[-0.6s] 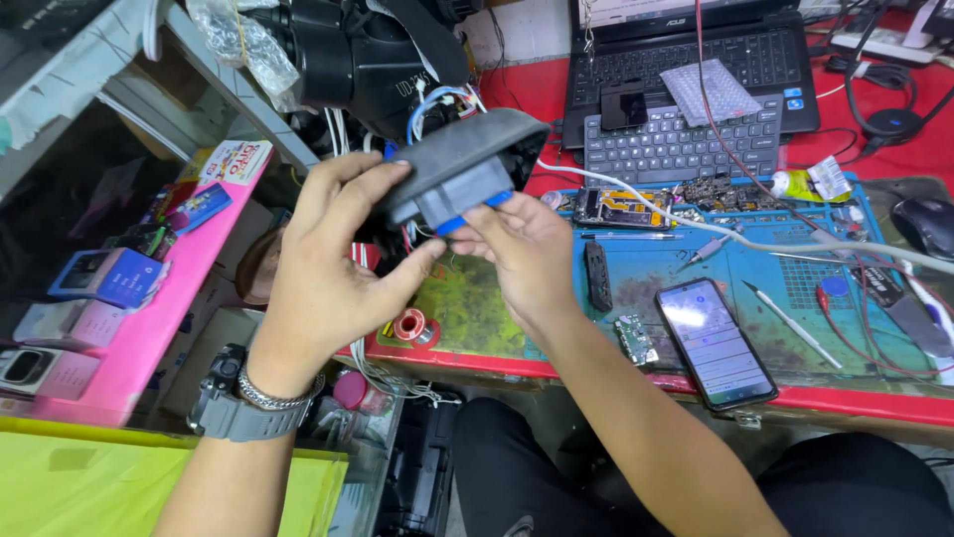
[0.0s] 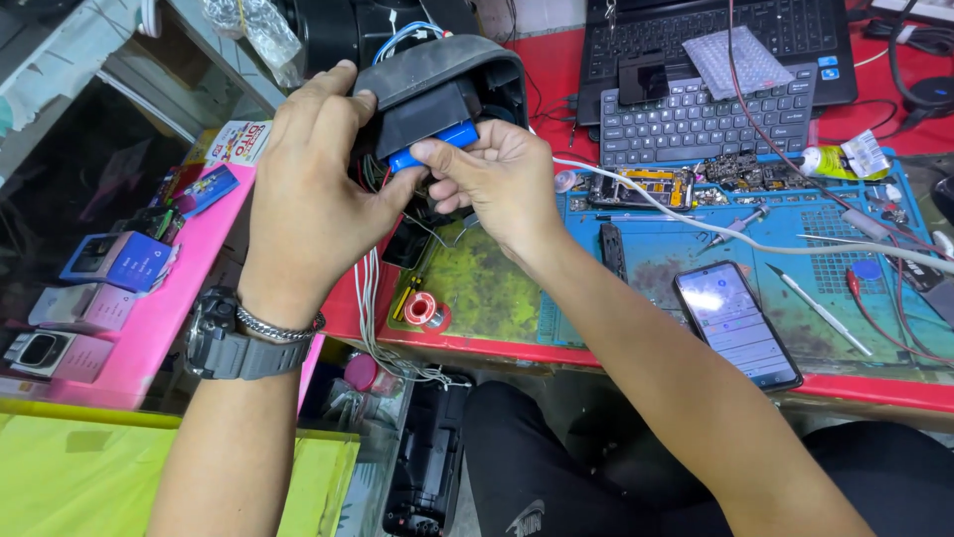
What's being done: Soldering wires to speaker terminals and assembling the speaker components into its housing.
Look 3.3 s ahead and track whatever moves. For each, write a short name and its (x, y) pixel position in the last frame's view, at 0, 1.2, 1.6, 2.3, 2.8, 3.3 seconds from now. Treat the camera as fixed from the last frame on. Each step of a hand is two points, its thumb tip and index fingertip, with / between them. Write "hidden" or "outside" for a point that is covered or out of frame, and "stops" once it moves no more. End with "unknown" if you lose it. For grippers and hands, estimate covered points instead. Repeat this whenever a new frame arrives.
black speaker housing: (440, 97) (498, 210) (517, 272) (502, 283) (454, 326) (489, 310)
blue battery pack: (432, 146) hidden hidden hidden (498, 406) (508, 393)
left hand: (412, 171)/(368, 115) (485, 285)/(428, 234) (515, 365)/(487, 292) (494, 440)/(443, 380) (458, 473)/(411, 420) (489, 438)/(474, 379)
right hand: (419, 147)/(445, 156) (505, 258)/(497, 256) (557, 321)/(571, 329) (562, 317)/(555, 294) (501, 424)/(475, 390) (512, 410)/(495, 387)

